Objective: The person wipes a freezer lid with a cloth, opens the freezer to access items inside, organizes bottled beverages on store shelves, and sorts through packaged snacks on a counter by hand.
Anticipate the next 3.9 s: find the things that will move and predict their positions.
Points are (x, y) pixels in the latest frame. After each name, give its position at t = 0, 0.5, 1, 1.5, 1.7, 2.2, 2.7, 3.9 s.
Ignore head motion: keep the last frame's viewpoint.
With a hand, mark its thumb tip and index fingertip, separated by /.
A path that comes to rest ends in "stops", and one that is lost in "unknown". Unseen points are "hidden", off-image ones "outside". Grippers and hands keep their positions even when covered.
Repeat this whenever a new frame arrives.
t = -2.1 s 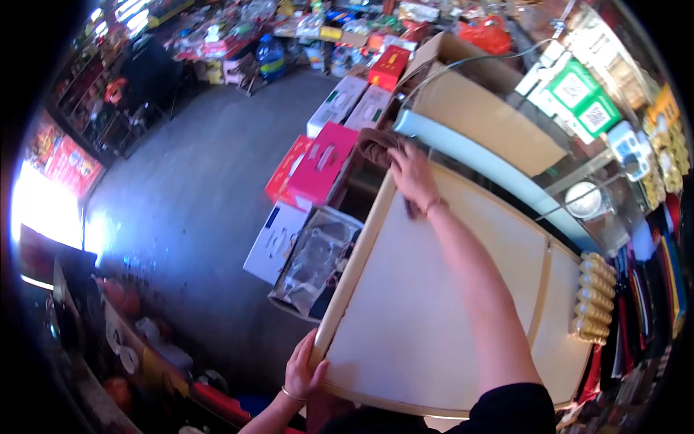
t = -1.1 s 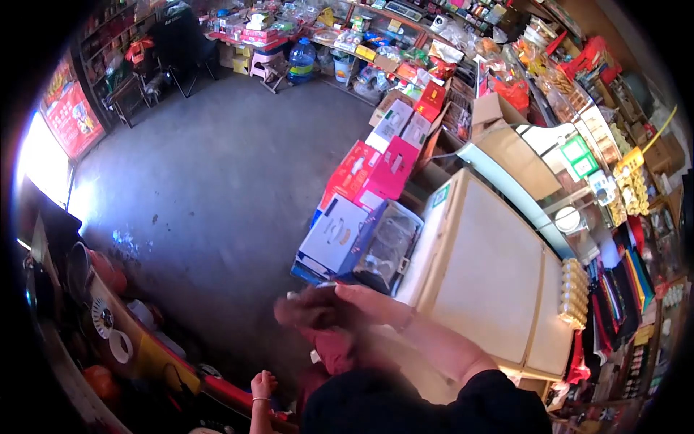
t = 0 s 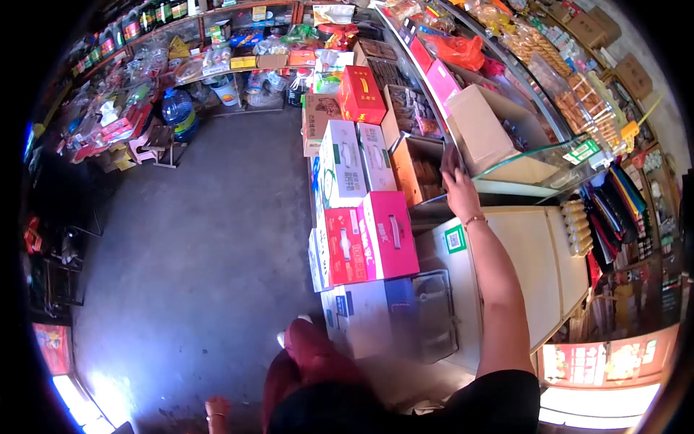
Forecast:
brown cleaning cloth: (451, 163) (418, 196) (377, 81) (355, 66) (356, 64) (320, 41) (333, 23) hidden
left hand: (227, 398)/(226, 399) (233, 279)/(232, 282) (200, 248)/(204, 254) (180, 144)/(182, 149) (203, 100)/(204, 105) (225, 109)/(225, 109) (226, 79)/(227, 83) outside
right hand: (451, 189)/(448, 175) (425, 183)/(426, 184) (372, 88)/(379, 82) (349, 76)/(354, 63) (353, 71)/(356, 59) (328, 41)/(327, 37) (337, 21)/(340, 19) (287, 21)/(289, 24)

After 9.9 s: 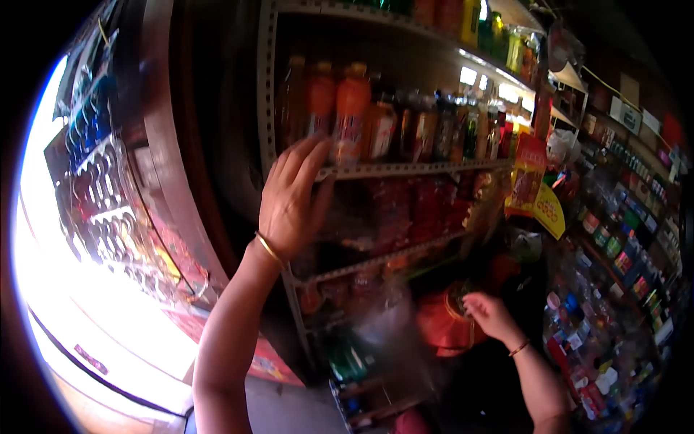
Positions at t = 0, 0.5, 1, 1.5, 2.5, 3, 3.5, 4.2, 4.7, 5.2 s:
white AD milk bottle with red cap: hidden outside outside outside (282, 0) outside outside outside outside outside
left hand: (325, 178)/(329, 143) (345, 7)/outside (345, 4)/(340, 5) outside outside outside outside outside outside outside
right hand: (468, 309)/(466, 302) (433, 49)/(438, 30) (411, 33)/(419, 16) (414, 20)/(418, 12) outside outside outside outside outside outside

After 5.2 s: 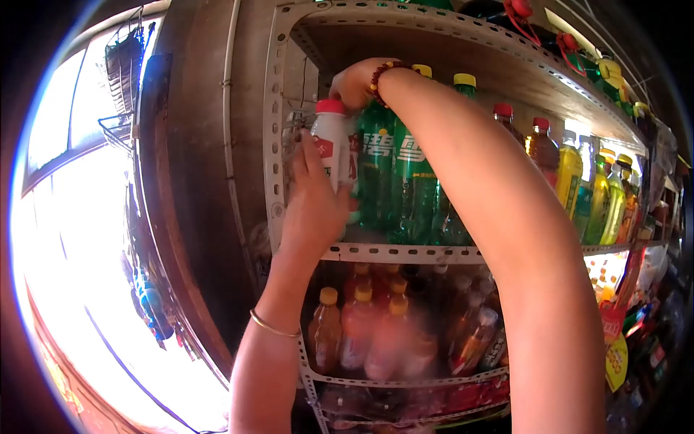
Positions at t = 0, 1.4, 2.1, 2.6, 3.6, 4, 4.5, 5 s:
white AD milk bottle with red cap: (331, 157) (334, 157) (327, 150) (321, 161) (324, 155) (325, 153) (322, 152) (313, 174)
green Sprite bottle with yellow cap: (375, 165) (375, 165) (375, 165) (375, 165) (375, 162) (374, 159) (368, 156) (350, 170)
left hand: (338, 184)/(294, 132) (341, 189)/(315, 133) (340, 183)/(317, 131) (365, 211)/(360, 163) (346, 196)/(322, 151) (333, 190)/(302, 152) (355, 192)/(314, 150) (423, 271)/(433, 223)
right hand: (351, 107)/(344, 102) (315, 122)/(326, 118) (332, 73)/(340, 76) (454, 189)/(473, 199) (379, 74)/(378, 73) (362, 76)/(376, 65) (358, 74)/(373, 68) (450, 290)/(471, 236)

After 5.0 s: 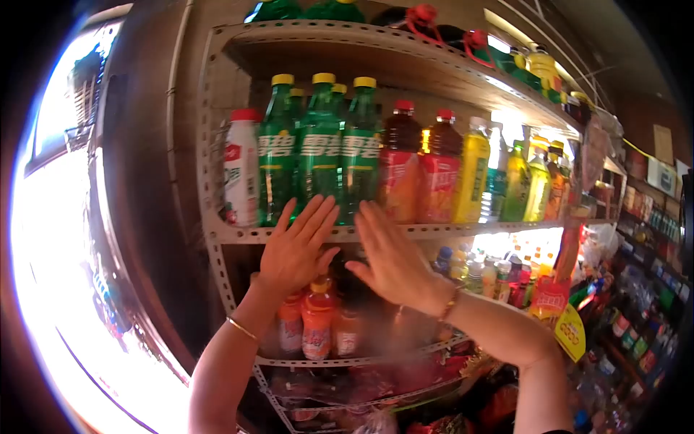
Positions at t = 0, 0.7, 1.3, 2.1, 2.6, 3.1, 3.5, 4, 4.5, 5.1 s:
clear water bottle with dark label: hidden hidden (386, 286) (364, 288) (366, 292) (378, 314) (375, 316) (376, 320) (374, 320) (378, 334)
left hand: (327, 248)/(329, 206) (407, 263)/(421, 227) (368, 245)/(385, 227) (362, 231)/(356, 228) (362, 236)/(356, 228) (363, 235)/(357, 229) (367, 235)/(360, 229) (366, 234)/(360, 227) (369, 233)/(365, 226) (366, 228)/(364, 224)
right hand: (348, 261)/(362, 214) (443, 249)/(452, 226) (465, 260)/(460, 250) (359, 257)/(359, 249) (358, 269)/(360, 260) (380, 292)/(377, 282) (374, 292)/(370, 281) (366, 282)/(380, 281) (367, 283)/(379, 281) (376, 304)/(379, 283)

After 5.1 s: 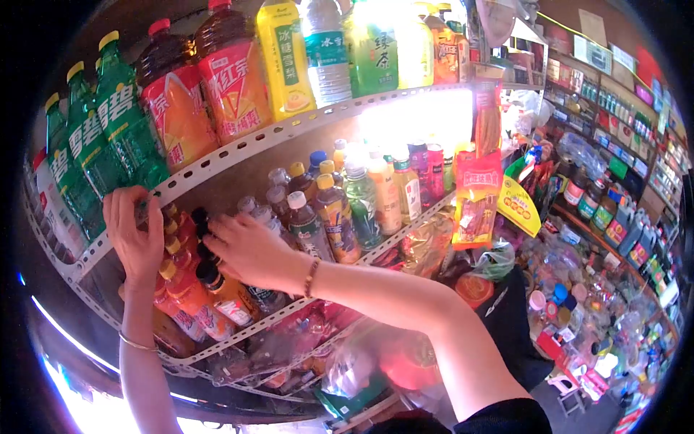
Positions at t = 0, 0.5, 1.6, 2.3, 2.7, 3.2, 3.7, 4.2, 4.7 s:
clear water bottle with dark label: (264, 291) (254, 277) stops
left hand: (146, 197)/(141, 195) (148, 196)/(143, 197) (130, 211)/(136, 204) (124, 222)/(128, 211) (119, 298)/(117, 285) (138, 301)/(135, 287) (159, 272)/(147, 256) (156, 282)/(149, 281) (236, 408)/(236, 402)
right hand: (222, 269)/(214, 242) (402, 139)/(406, 128) (222, 212)/(216, 199) (168, 244)/(159, 233) (168, 273)/(155, 252) (166, 283)/(155, 264) (161, 284)/(160, 270) (162, 285)/(160, 270) (328, 387)/(317, 380)

